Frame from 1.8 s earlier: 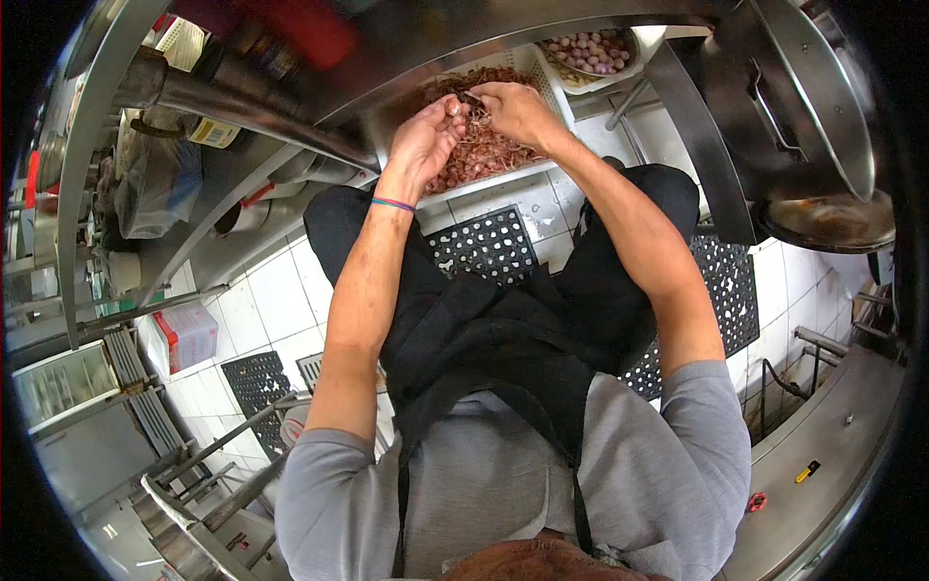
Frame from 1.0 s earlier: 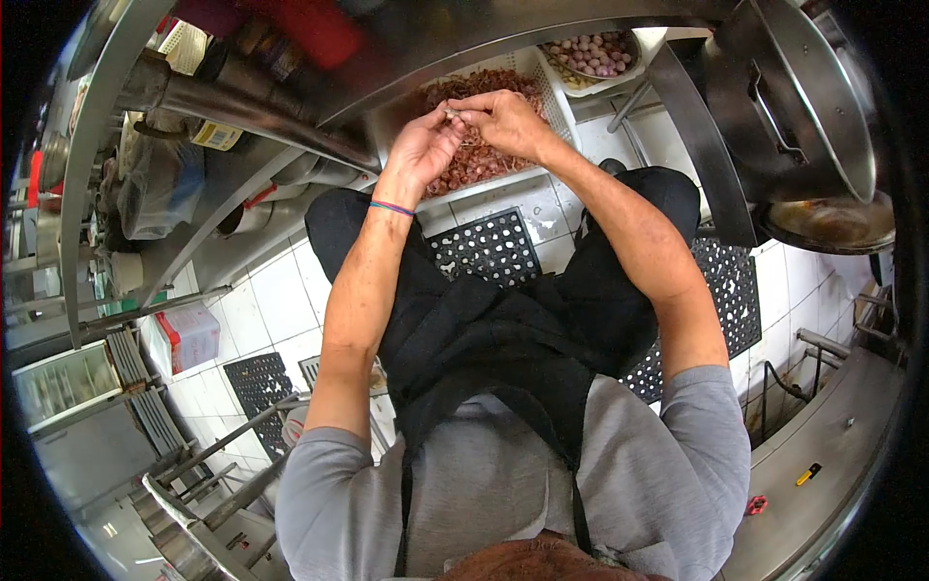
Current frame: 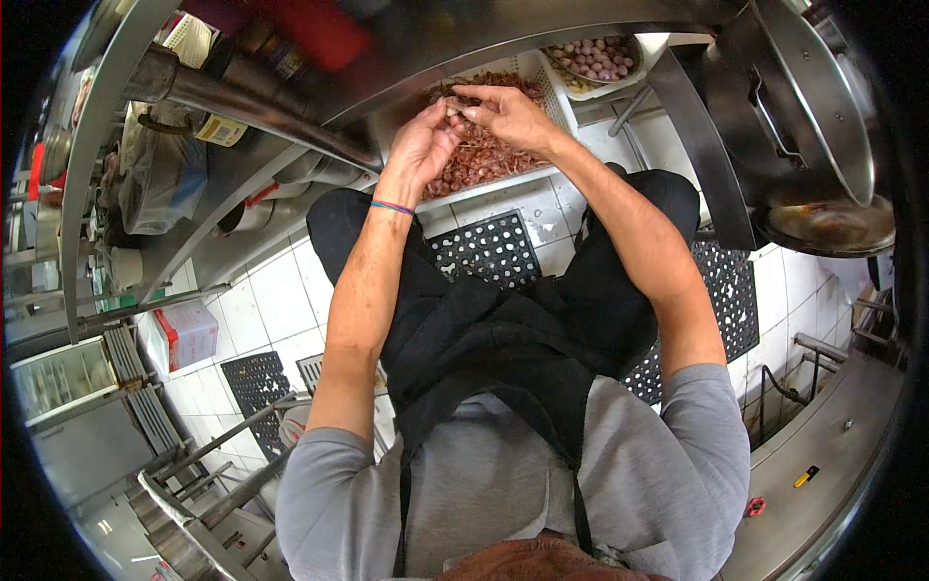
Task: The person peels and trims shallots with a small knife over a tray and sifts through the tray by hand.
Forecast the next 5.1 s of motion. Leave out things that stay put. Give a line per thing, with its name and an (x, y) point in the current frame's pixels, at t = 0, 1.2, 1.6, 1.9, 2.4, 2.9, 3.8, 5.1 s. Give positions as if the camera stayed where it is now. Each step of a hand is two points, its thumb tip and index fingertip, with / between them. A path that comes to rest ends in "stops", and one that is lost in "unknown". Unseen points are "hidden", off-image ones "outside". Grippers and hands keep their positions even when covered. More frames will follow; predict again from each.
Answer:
right hand: (467, 113)/(456, 92) (463, 114)/(453, 94) (465, 107)/(462, 104) (472, 96)/(470, 101) (473, 116)/(469, 102) (464, 116)/(454, 100) (471, 105)/(465, 87) (481, 99)/(461, 96)

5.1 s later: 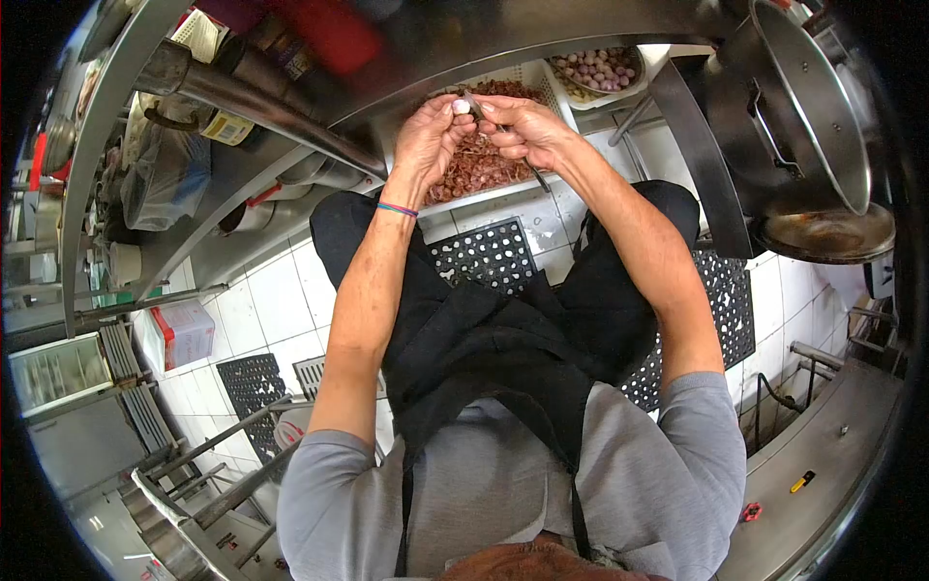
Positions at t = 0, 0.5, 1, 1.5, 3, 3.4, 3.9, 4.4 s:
small paring knife: (476, 110) (474, 115) (483, 106) (470, 114) (476, 108) (487, 101) (533, 111) (555, 105)
small shallot: (460, 106) (458, 107) (466, 106) (458, 105) (460, 108) (451, 110) (451, 129) (560, 90)
left hand: (447, 105)/(457, 99) (444, 105)/(457, 100) (466, 108)/(472, 95) (451, 107)/(458, 94) (448, 106)/(462, 97) (442, 107)/(455, 97) (444, 123)/(452, 120) (548, 91)/(555, 89)
right hand: (487, 106)/(468, 103) (485, 114)/(470, 105) (495, 97)/(482, 94) (471, 124)/(462, 103) (480, 112)/(469, 105) (494, 104)/(498, 92) (551, 140)/(540, 123) (649, 126)/(646, 115)

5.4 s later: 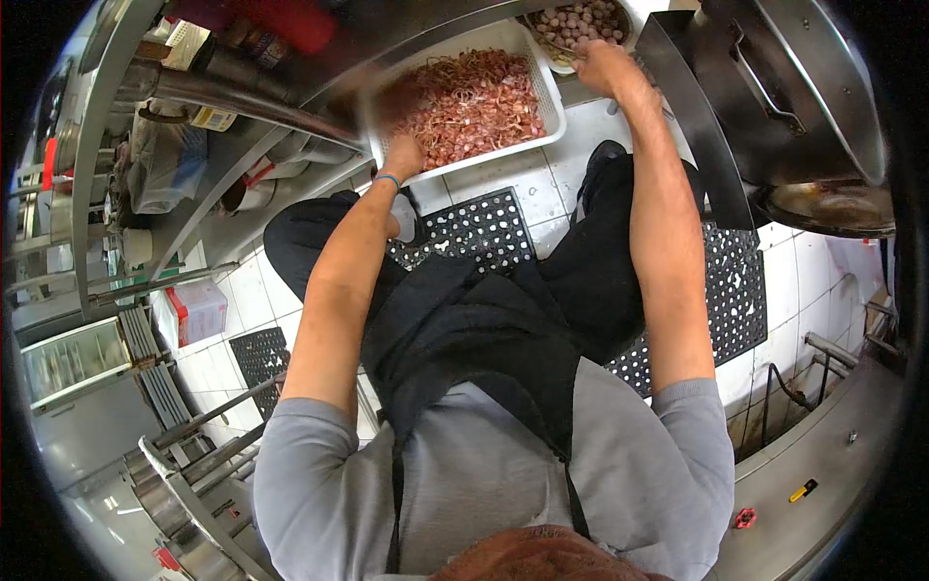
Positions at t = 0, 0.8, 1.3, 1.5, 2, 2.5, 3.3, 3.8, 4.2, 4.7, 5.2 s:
small paring knife: (569, 54) (515, 75) (501, 52) (506, 54) (478, 55) (467, 68) (449, 74) (462, 62) (478, 49) (507, 44) (483, 59)
left hand: (420, 155)/(420, 152) (443, 122)/(444, 124) (467, 124)/(466, 117) (499, 117)/(500, 116) (503, 96)/(511, 88) (460, 71)/(473, 79) (447, 72)/(458, 75) (437, 70)/(447, 65) (425, 82)/(422, 75) (429, 142)/(427, 146) (429, 149)/(431, 144)
right hand: (580, 64)/(580, 52) (524, 76)/(517, 66) (512, 51)/(511, 43) (517, 52)/(517, 43) (497, 68)/(498, 63) (469, 70)/(471, 49) (453, 74)/(456, 74) (454, 74)/(467, 58) (474, 60)/(483, 52) (506, 53)/(512, 42) (489, 67)/(493, 55)

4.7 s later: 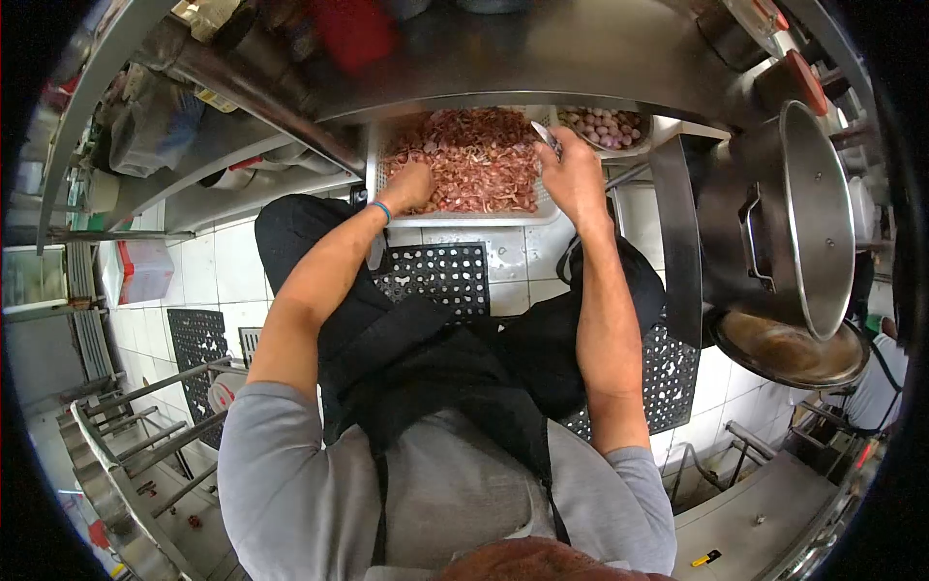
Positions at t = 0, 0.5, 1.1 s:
small paring knife: (546, 137) (518, 144) (524, 145)
left hand: (424, 186)/(422, 188) (422, 193)/(425, 187) (440, 188)/(433, 159)
right hand: (542, 146)/(551, 134) (521, 154)/(528, 141) (526, 156)/(534, 148)

